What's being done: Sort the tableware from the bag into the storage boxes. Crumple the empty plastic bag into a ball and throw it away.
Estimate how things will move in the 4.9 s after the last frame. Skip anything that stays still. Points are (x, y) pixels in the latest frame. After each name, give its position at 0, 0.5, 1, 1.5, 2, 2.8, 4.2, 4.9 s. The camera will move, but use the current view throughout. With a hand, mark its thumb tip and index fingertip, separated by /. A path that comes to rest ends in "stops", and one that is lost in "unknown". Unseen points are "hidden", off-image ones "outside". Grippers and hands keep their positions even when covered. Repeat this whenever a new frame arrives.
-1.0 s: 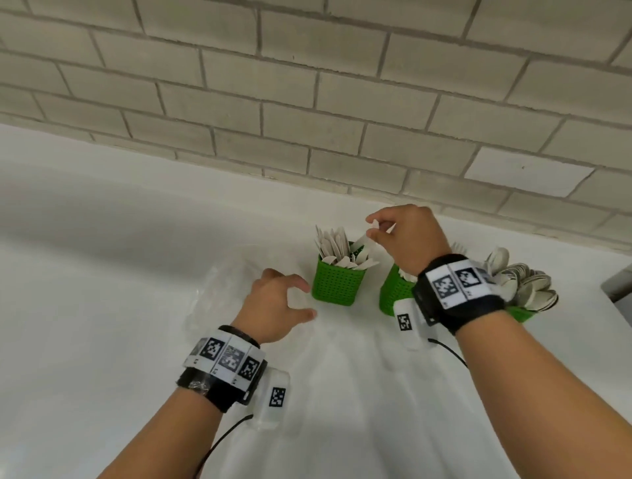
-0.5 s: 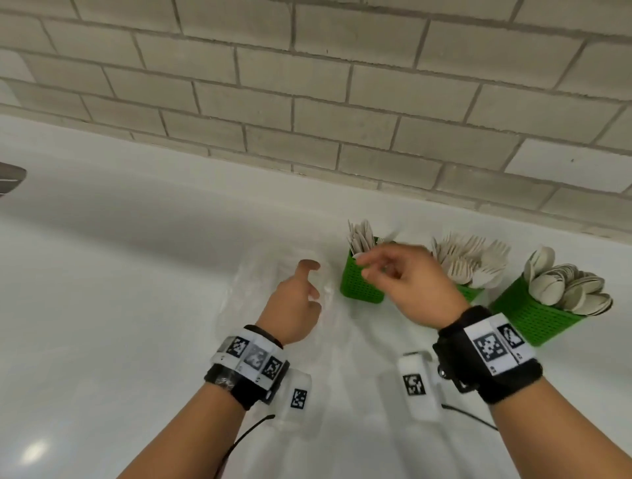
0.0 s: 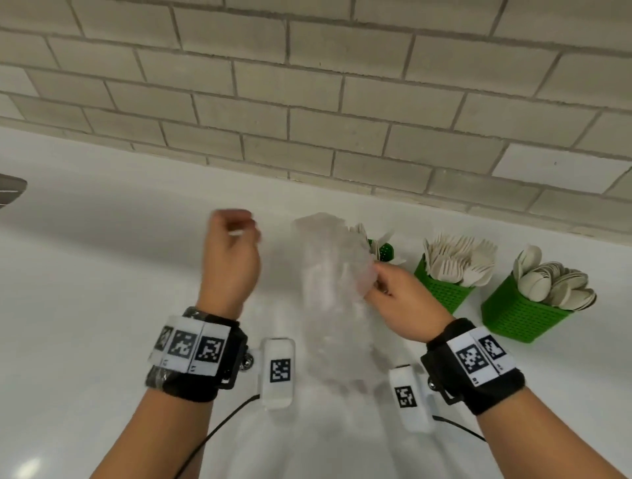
clear plastic bag: (334, 291) (398, 274) (437, 297) (432, 276) (466, 278) (460, 277) hidden outside
left hand: (258, 222)/(250, 208) (351, 297)/(354, 238) (381, 318)/(375, 301) (440, 282)/(441, 257) (480, 238)/(481, 242) (450, 235)/(519, 249) (547, 285)/(564, 262) outside
right hand: (356, 283)/(355, 290) (458, 236)/(453, 226) (541, 254)/(497, 257) (455, 297)/(455, 268) (470, 272)/(487, 223) (471, 239)/(471, 256) (531, 266)/(542, 300) outside

